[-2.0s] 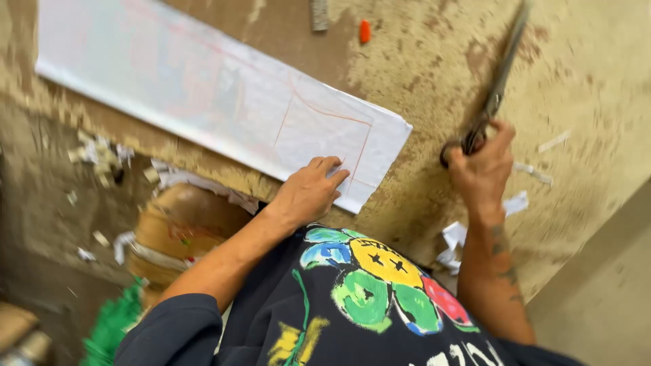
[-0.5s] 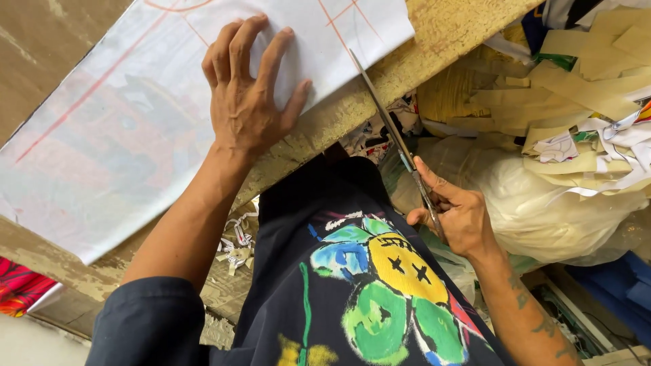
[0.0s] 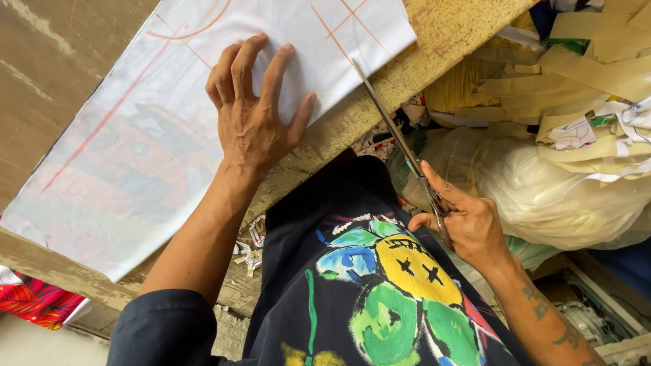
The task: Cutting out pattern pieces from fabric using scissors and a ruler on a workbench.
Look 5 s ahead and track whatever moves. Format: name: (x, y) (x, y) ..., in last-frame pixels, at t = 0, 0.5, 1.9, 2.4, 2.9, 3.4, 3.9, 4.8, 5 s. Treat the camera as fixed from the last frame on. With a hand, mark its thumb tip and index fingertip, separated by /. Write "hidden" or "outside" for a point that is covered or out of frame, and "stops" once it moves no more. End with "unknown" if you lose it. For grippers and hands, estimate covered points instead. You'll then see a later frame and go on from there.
large metal tailor scissors: (411, 161) (395, 169) (336, 149) (308, 129) (345, 147) (426, 92) (417, 79) (391, 50) (379, 36)
left hand: (311, 93)/(288, 53) (311, 89)/(283, 49) (265, 76)/(257, 37) (261, 74)/(255, 33) (264, 80)/(253, 38) (308, 87)/(297, 62) (316, 83)/(302, 53) stops
right hand: (412, 221)/(423, 169) (393, 220)/(406, 167) (298, 204)/(342, 159) (256, 170)/(312, 138) (326, 205)/(362, 152) (460, 170)/(453, 104) (447, 122)/(432, 91) (411, 120)/(408, 59) (399, 108)/(399, 42)

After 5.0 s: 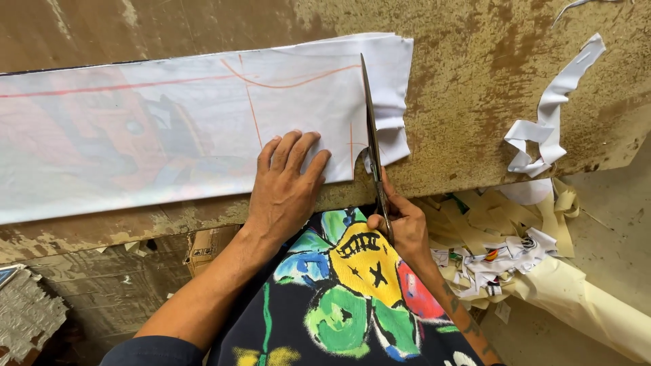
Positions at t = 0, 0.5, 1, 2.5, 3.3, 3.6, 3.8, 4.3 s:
large metal tailor scissors: (375, 168) (372, 142) (488, 133) (462, 22) (453, 19) (447, 17) (447, 16) (429, 31)
curved white fabric offcut: hidden hidden (493, 110) (468, 134) stops
left hand: (320, 175)/(325, 157) (318, 175)/(322, 156) (318, 172)/(318, 159) (383, 131)/(366, 112) (382, 129)/(366, 110) (379, 128)/(364, 111) (380, 129)/(366, 110) (377, 128)/(360, 111)
right hand: (367, 222)/(383, 177) (358, 201)/(380, 156) (463, 195)/(497, 145) (558, 44)/(482, 6) (539, 41)/(466, 4) (534, 39)/(461, 1) (532, 40)/(460, 0) (507, 63)/(442, 20)

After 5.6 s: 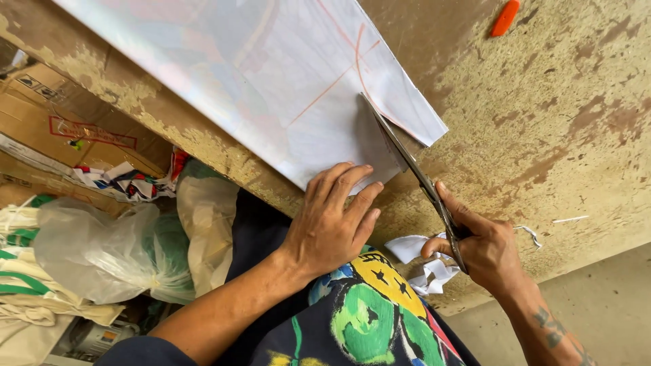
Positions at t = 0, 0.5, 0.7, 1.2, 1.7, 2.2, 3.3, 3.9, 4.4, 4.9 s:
large metal tailor scissors: (422, 181) (400, 184) (392, 182) (374, 183) (347, 174) (333, 159) (494, 219) (511, 226) (502, 211) (500, 233)
pointed white fabric offcut: hidden hidden hidden hidden (407, 86) (407, 86) (559, 179) (558, 185) stops
left hand: (373, 210)/(381, 185) (353, 200)/(358, 169) (348, 190)/(351, 165) (324, 174)/(327, 141) (307, 124)/(314, 90) (296, 128)/(309, 88) (359, 192)/(390, 162) (307, 73)/(363, 37) (353, 197)/(379, 181) (297, 79)/(335, 52)
right hand: (426, 254)/(441, 191) (389, 260)/(413, 202) (377, 256)/(407, 197) (345, 256)/(383, 199) (305, 235)/(350, 189) (284, 215)/(332, 176) (444, 230)/(499, 226) (475, 258)/(518, 230) (472, 256)/(498, 223) (469, 271)/(503, 231)

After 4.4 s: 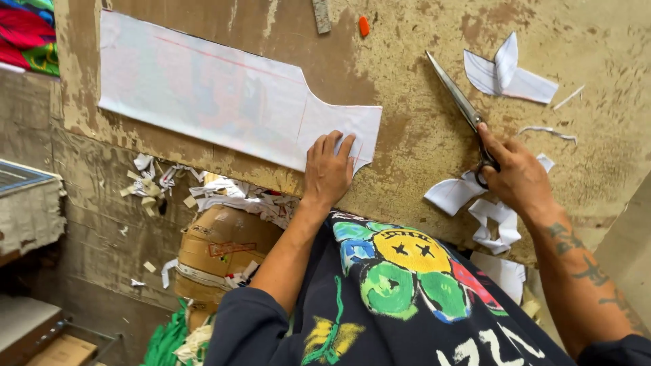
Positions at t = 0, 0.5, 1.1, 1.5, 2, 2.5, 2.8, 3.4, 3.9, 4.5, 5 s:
large metal tailor scissors: (473, 117) (476, 126) (487, 136) stops
long white fabric panel with orange chalk lines: (234, 97) (234, 97) (234, 97) (241, 108) (238, 114) stops
steel ruler: (321, 15) (321, 15) (321, 15) (321, 15) outside outside outside outside stops
left hand: (350, 159)/(352, 136) (281, 107)/(288, 85) (149, 95)/(135, 76) (150, 117)/(134, 97) (182, 72)/(169, 54) outside outside outside outside outside outside
right hand: (489, 169)/(480, 128) (480, 175)/(479, 128) (358, 173)/(371, 159) (325, 173)/(337, 163) (296, 32)/outside outside outside outside (249, 44)/(256, 50) outside outside

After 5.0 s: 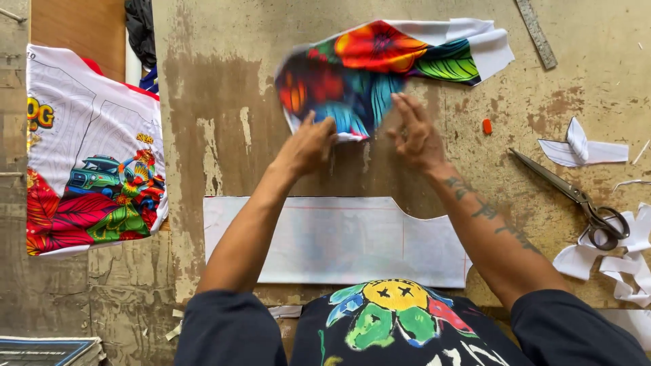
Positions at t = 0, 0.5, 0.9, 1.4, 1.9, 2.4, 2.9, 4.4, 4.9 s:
leaf-print fabric piece with white back: (366, 66) (425, 138) (441, 140) (449, 142) (389, 152) (404, 10) stops
leaf-print fabric piece with white back: hidden hidden outside outside outside outside outside (251, 122) (412, 131)
left hand: (335, 139)/(332, 134) (444, 110)/(453, 90) (465, 82)/(486, 74) (462, 75)/(459, 69) (415, 145)/(420, 116) outside outside (193, 111)/(178, 104) (240, 89)/(232, 111)
right hand: (381, 130)/(392, 94) (443, 199)/(443, 196) (472, 200)/(477, 209) (492, 188)/(496, 194) (416, 144)/(412, 121) (374, 125)/(393, 84) (367, 130)/(384, 93) unknown

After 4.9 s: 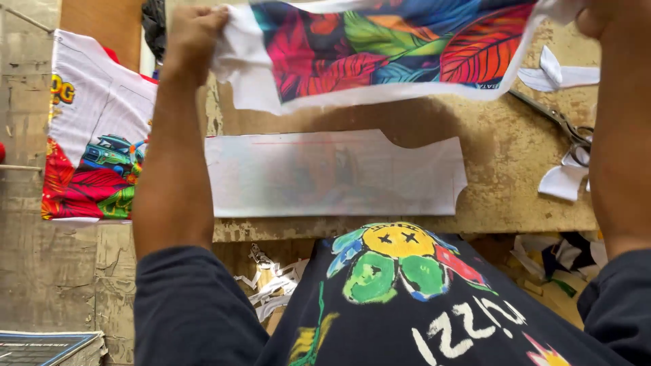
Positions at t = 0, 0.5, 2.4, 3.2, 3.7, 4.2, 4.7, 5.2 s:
steel ruler: outside outside outside outside outside (482, 10) (457, 36) (425, 40)
leaf-print fabric piece with white back: (387, 51) (326, 103) (423, 39) (388, 110) (378, 44) stops
left hand: (232, 10)/(226, 28) (342, 14)/(336, 19) (299, 10)/(296, 23) (335, 75)/(335, 74) (355, 57)/(341, 33) (385, 82)/(375, 47) (393, 53)/(397, 29) (408, 59)/(401, 36)
right hand: (565, 45)/(547, 14) (358, 46)/outside outside (443, 60)/(449, 54) (426, 55)/(442, 27) (515, 15)/(516, 1) (482, 42)/(480, 29) (457, 46)/(461, 34)

